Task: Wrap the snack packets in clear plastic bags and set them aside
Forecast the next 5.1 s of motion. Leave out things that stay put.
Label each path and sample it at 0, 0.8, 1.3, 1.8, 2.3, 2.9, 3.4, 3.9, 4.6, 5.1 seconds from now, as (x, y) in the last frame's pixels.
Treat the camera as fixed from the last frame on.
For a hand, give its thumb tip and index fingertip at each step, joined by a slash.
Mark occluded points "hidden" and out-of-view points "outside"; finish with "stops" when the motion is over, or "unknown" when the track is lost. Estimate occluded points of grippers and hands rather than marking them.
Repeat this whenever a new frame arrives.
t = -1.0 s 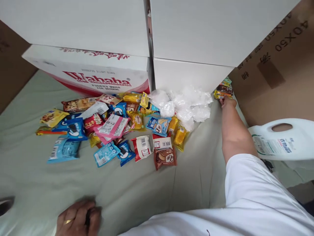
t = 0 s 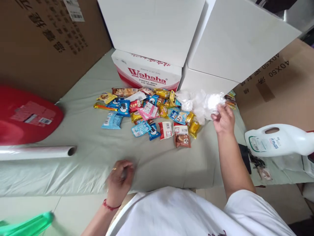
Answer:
clear plastic bag: (214, 102) (215, 138) (213, 134) (187, 141) (161, 149) (142, 151) (149, 154) (157, 151) (159, 147) (161, 160)
clear plastic bag: hidden (157, 151) (187, 106) (196, 92) stops
clear plastic bag: hidden hidden hidden hidden hidden (195, 126) (209, 96) stops
left hand: (134, 166)/(134, 165) (158, 152)/(154, 153) (192, 106)/(187, 108) (189, 145)/(185, 146) (163, 153)/(160, 155) (135, 152)/(134, 155) (142, 157)/(139, 159) (151, 151)/(148, 155) (150, 152)/(145, 155) (153, 151)/(147, 153)
right hand: (216, 105)/(218, 108) (214, 131)/(223, 127) (212, 134)/(213, 133) (190, 144)/(190, 141) (173, 150)/(173, 152) (198, 130)/(201, 130) (202, 104)/(202, 102) (165, 150)/(166, 151) (172, 150)/(171, 148) (166, 159)/(167, 158)

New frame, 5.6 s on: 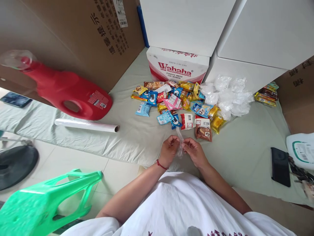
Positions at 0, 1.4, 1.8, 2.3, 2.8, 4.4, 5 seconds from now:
clear plastic bag: (180, 142) (181, 143) (176, 144) (179, 147) (181, 139) (157, 136) (158, 140)
left hand: (181, 138)/(180, 142) (166, 133)/(164, 136) (167, 133)/(165, 137) (163, 143)/(161, 140) (166, 148)/(165, 145) (149, 127)/(149, 131) (146, 126)/(148, 129)
right hand: (181, 144)/(182, 146) (193, 137)/(194, 139) (182, 146)/(183, 146) (197, 144)/(197, 142) (200, 134)/(200, 133) (178, 148)/(177, 148) (168, 157)/(169, 158)

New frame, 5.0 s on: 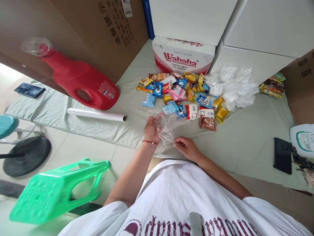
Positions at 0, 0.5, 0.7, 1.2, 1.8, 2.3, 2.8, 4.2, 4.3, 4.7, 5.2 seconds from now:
clear plastic bag: (164, 128) (169, 128) (173, 126) (170, 129) (184, 133) (184, 133) (189, 123) (186, 139) (185, 137) (186, 141) (184, 141)
left hand: (153, 114)/(155, 117) (154, 114)/(156, 118) (148, 112)/(149, 117) (167, 116)/(169, 116) (178, 130)/(176, 127) (166, 122)/(162, 125) (154, 128)/(148, 128) (166, 129)/(168, 126) (166, 132)/(167, 125) (172, 141)/(167, 125) (171, 147)/(166, 127)
right hand: (174, 143)/(175, 145) (187, 124)/(186, 124) (201, 126)/(199, 128) (177, 131)/(176, 121) (186, 121)/(188, 124) (206, 124)/(205, 127) (214, 133)/(209, 132) (169, 154)/(165, 144) (175, 153)/(172, 146) (187, 112)/(195, 107) (194, 123)/(191, 105)

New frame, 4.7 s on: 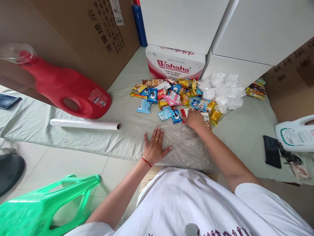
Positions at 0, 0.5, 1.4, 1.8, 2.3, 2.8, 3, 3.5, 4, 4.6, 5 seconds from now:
clear plastic bag: (184, 146) (182, 146) (181, 147) (181, 147) (176, 140) (176, 144) (176, 144) (177, 142) stops
red and white snack packet: (185, 115) (192, 121) (170, 143) (170, 143) (170, 143) hidden hidden hidden hidden hidden hidden
light blue snack packet: (166, 113) (166, 113) (161, 115) (168, 117) (173, 141) stops
left hand: (171, 146)/(164, 131) (169, 153)/(163, 132) (165, 153)/(162, 131) (163, 155)/(163, 131) (163, 155)/(162, 131) (149, 158)/(162, 148) (143, 161)/(160, 146) (152, 153)/(169, 152) (151, 145)/(153, 148) (158, 147)/(157, 145) (155, 138)/(153, 138)
right hand: (183, 116)/(190, 111) (192, 128)/(189, 110) (165, 120)/(160, 112) (170, 125)/(163, 111) (174, 151)/(169, 136) (192, 162)/(185, 158) (190, 152)/(186, 151) (186, 139)/(185, 142) (187, 136)/(188, 140) (189, 135)/(189, 139) (191, 135)/(190, 135)

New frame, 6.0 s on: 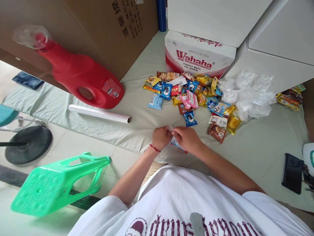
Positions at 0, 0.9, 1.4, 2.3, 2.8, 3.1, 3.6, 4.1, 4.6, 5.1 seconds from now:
clear plastic bag: (177, 140) (187, 141) (185, 140) (249, 130) (269, 123) (281, 118) (300, 111) stops
red and white snack packet: hidden hidden hidden (248, 130) (269, 122) (281, 118) (300, 111) stops
light blue snack packet: (177, 141) (185, 138) (185, 139) hidden hidden hidden hidden hidden hidden hidden
clear plastic bag: hidden hidden hidden hidden (261, 108) (261, 108) (257, 109) (242, 115) (199, 139) (202, 141)
left hand: (172, 131)/(170, 135) (179, 135)/(183, 136) (183, 139)/(177, 134) (181, 149)/(187, 149) (166, 141)/(169, 140) (167, 141)/(170, 140) (167, 141)/(170, 140) (185, 140)/(185, 142) (197, 134)/(195, 138) (199, 141)/(199, 139)
right hand: (173, 132)/(172, 133) (179, 163)/(174, 160) (198, 148)/(199, 147) (255, 136)/(254, 135) unknown

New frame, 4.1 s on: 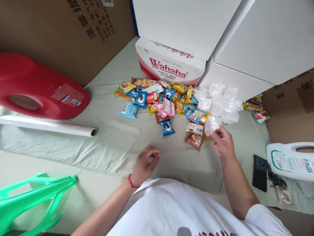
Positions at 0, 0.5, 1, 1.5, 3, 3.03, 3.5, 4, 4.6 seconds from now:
clear plastic bag: (212, 125) (173, 152) (175, 154) (170, 154) (165, 167) (165, 167) (165, 158) (163, 156) (180, 157)
left hand: (159, 154)/(160, 155) (172, 146)/(170, 149) (173, 154)/(175, 151) (156, 140)/(156, 145) (165, 157)/(169, 159) (165, 157)/(168, 160) (149, 159)/(150, 161) (138, 151)/(136, 146) (150, 162)/(153, 162)
right hand: (210, 132)/(213, 134) (181, 153)/(179, 155) (176, 154)/(174, 154) (185, 153)/(186, 155) (173, 147)/(172, 143) (173, 146)/(172, 144) (188, 132)/(189, 133) unknown

